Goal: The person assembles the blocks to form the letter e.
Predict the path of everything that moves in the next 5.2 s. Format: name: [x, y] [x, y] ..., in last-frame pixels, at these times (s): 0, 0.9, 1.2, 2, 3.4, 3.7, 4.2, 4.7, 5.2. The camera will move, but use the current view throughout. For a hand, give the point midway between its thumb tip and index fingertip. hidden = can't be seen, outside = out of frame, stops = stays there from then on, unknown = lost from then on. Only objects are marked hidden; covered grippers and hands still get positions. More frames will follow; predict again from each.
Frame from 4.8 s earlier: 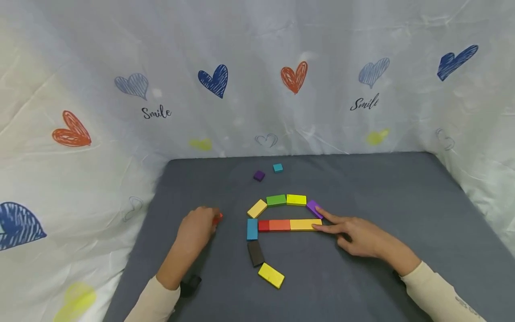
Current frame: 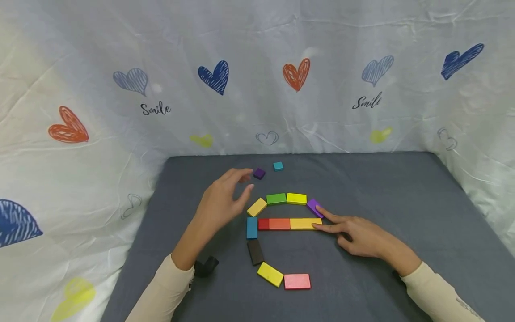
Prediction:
small dark purple square block: [259, 174] [260, 172] [261, 173] [252, 166] [318, 266] [325, 279] [320, 281] stops
left hand: [250, 180] [259, 171] [262, 173] [252, 169] [323, 269] [330, 283] [327, 285] [324, 281] [323, 281]

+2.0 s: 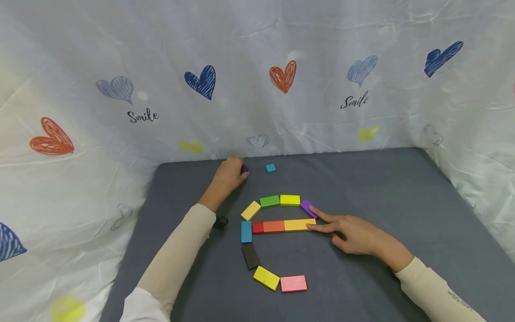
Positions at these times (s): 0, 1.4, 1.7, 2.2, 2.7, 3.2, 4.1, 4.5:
small dark purple square block: [244, 169] [312, 266] [320, 279] [315, 282] stops
left hand: [244, 172] [316, 270] [324, 283] [321, 285] [318, 281] [318, 281] [300, 240] [271, 194]

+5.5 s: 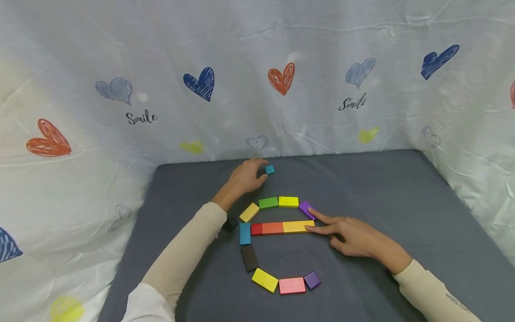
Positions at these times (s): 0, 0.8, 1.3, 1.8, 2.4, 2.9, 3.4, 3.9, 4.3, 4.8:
small teal square block: [270, 169] [267, 169] [244, 174] [233, 183] [262, 198] [291, 240] [317, 269] [324, 273] stops
left hand: [266, 169] [265, 171] [241, 176] [233, 183] [262, 201] [292, 242] [320, 272] [326, 276] [324, 276] [332, 282]

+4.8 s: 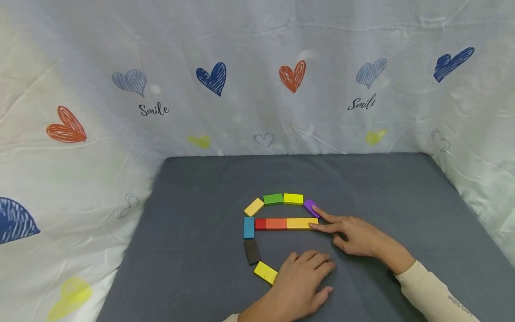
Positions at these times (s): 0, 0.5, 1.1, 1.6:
left hand: [334, 279] [322, 288] [312, 276] [252, 273]

